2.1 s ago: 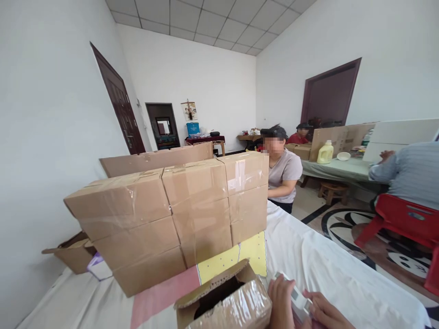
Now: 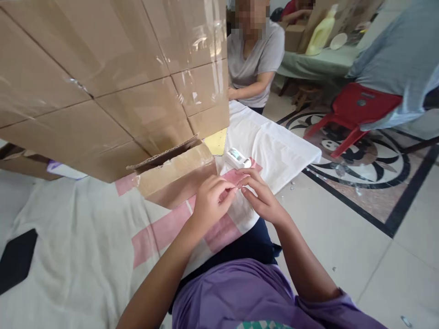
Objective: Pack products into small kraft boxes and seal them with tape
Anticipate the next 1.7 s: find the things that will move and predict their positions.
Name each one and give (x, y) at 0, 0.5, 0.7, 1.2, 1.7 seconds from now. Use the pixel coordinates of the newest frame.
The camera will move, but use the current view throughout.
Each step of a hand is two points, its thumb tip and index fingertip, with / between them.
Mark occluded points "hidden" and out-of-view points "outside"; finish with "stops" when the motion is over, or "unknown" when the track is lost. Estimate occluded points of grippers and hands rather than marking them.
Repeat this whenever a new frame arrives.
small kraft box: (177, 175) (184, 169) (186, 178) (180, 179) (183, 180)
strip of clear tape: (237, 186) (180, 173) (176, 164) (186, 156) (185, 152)
left hand: (234, 189)/(235, 191) (179, 171)/(182, 176) (176, 163)/(178, 169) (186, 152)/(184, 160) (187, 148)/(185, 154)
right hand: (242, 189)/(235, 190) (195, 153)/(188, 142) (194, 149)/(188, 147) (199, 152)/(191, 151) (199, 153)/(193, 150)

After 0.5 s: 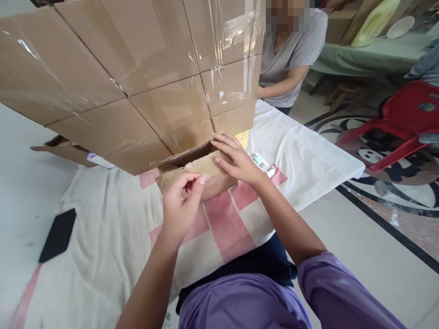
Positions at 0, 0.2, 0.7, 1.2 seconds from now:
small kraft box: (204, 172) (205, 181) (199, 181) (202, 182)
strip of clear tape: (202, 181) (199, 170) (209, 161) (208, 157)
left hand: (202, 178)/(205, 184) (199, 169)/(200, 174) (209, 157)/(207, 164) (211, 153)/(208, 159)

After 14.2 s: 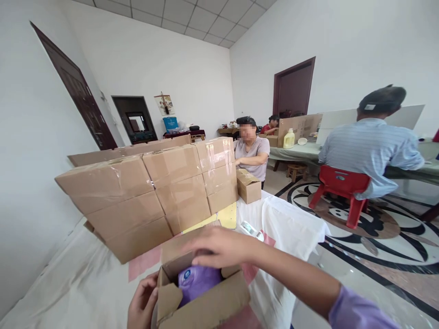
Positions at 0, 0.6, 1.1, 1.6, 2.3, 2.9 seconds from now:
small kraft box: (202, 291) (203, 288) (196, 291) (204, 281) (203, 287) (203, 286)
left hand: (160, 284)/(155, 289) (155, 299)/(167, 279) (151, 296)/(162, 275) unknown

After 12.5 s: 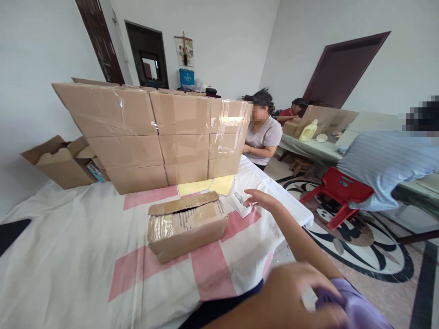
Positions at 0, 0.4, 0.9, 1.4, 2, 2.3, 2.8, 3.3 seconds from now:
left hand: (339, 309)/(333, 292) (250, 213)/(235, 198) (249, 213)/(235, 198) (251, 213)/(240, 198) (250, 214)/(240, 199) (249, 214)/(241, 199) (248, 210)/(243, 202) (248, 211)/(244, 206)
right hand: (244, 191)/(244, 193) (241, 191)/(242, 195) (242, 198)/(246, 197) (249, 206)/(245, 199) (250, 215)/(250, 209) (251, 214)/(250, 209) (249, 213)/(249, 209) (252, 218)/(252, 209)

